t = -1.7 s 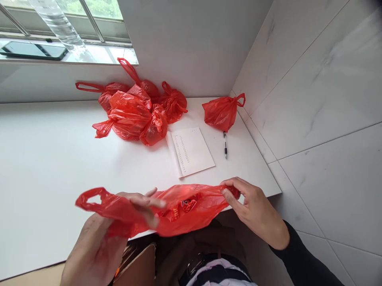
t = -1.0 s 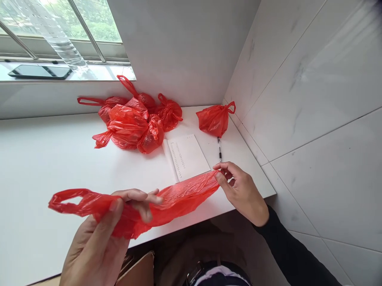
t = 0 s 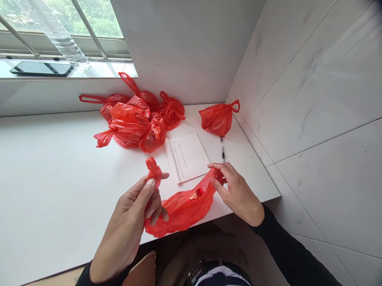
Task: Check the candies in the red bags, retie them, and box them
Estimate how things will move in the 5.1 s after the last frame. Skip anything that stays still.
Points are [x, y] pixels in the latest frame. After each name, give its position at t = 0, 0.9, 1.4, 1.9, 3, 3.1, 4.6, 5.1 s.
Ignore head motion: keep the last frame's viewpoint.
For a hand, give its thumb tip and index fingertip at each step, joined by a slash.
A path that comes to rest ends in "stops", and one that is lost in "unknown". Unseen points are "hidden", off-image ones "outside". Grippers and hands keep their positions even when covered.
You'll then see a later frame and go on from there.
red plastic candy bag: [182, 210] [186, 217] [183, 214] [182, 217] [180, 211] [184, 217] hidden hidden
left hand: [158, 179]/[166, 178] [192, 202]/[190, 220] [190, 210]/[186, 220] [160, 207]/[176, 200] [167, 213]/[167, 199] [173, 218]/[173, 211] unknown
right hand: [214, 179]/[208, 165] [192, 198]/[182, 182] [184, 205]/[177, 184] [183, 196]/[175, 201] [198, 198]/[196, 195] [197, 206]/[195, 199] [200, 204]/[200, 199] [192, 200]/[189, 202]

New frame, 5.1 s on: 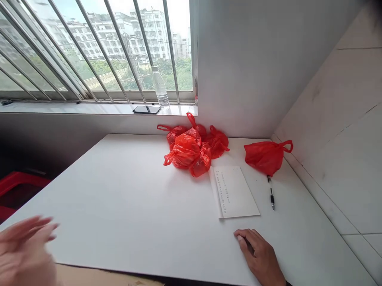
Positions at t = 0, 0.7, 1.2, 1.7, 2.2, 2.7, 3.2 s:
red plastic candy bag: [186, 148] [186, 145] [228, 240] [223, 237] [226, 242] [237, 238] [233, 230]
left hand: [119, 182]/[119, 178] [174, 135]/[174, 139] [226, 208]/[231, 209] [206, 204]/[216, 203] [209, 226]/[222, 223] [217, 229]/[217, 228] [227, 221]/[225, 206]
right hand: [241, 238]/[236, 239] [240, 236]/[233, 238] [242, 235]/[237, 217] [254, 217]/[246, 215] [256, 226]/[251, 204] [262, 226]/[262, 200] [259, 231]/[253, 213]

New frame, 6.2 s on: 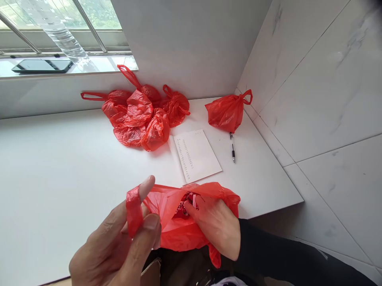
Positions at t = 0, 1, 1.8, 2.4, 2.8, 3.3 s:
red plastic candy bag: [185, 218] [178, 211] [192, 242] [179, 229] [185, 222] [188, 212]
left hand: [158, 215]/[147, 189] [106, 217]/[115, 199] [206, 226]/[199, 233] [186, 215]/[183, 220] [161, 207]/[181, 195] [145, 222]/[155, 198]
right hand: [200, 213]/[192, 208] [241, 225]/[213, 213] [185, 258]/[159, 204] [192, 232]/[175, 212] [184, 193]/[171, 190] [221, 186]/[224, 191]

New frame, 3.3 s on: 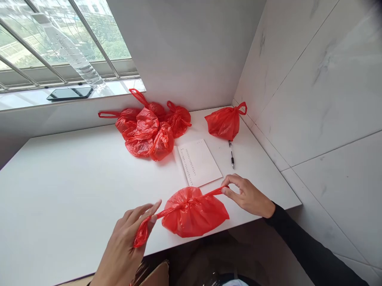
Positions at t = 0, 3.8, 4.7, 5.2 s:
red plastic candy bag: [162, 142] [159, 172] [178, 188] [182, 186]
left hand: [158, 221]/[165, 201] [60, 233]/[69, 214] [161, 176]/[163, 175] [164, 174]/[161, 178]
right hand: [221, 190]/[223, 194] [175, 158]/[169, 160] [188, 168]/[187, 156] [188, 171]/[188, 168]

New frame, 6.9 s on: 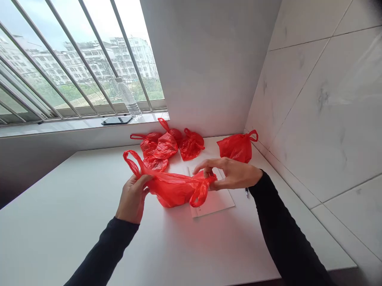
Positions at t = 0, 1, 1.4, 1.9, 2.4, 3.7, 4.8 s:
red plastic candy bag: [176, 189] [180, 213] [181, 217] [183, 220] [182, 224] [184, 215] [171, 208]
left hand: [154, 174]/[151, 176] [153, 173]/[151, 182] [159, 170]/[161, 181] [178, 183]/[179, 191] [180, 180]/[179, 193] [174, 183]/[179, 170] [171, 189]/[165, 191]
right hand: [208, 188]/[198, 180] [202, 161]/[205, 169] [190, 161]/[193, 168] [181, 172]/[188, 171] [175, 188]/[186, 195] [179, 181]/[183, 185] [175, 206]/[179, 209]

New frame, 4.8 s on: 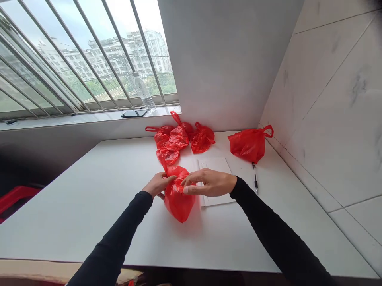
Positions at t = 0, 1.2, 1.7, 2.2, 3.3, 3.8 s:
red plastic candy bag: [180, 195] outside hidden hidden hidden hidden
red plastic candy bag: [168, 156] [168, 156] [168, 156] [168, 156] [180, 194] [190, 178]
left hand: [180, 178]/[175, 181] outside unknown

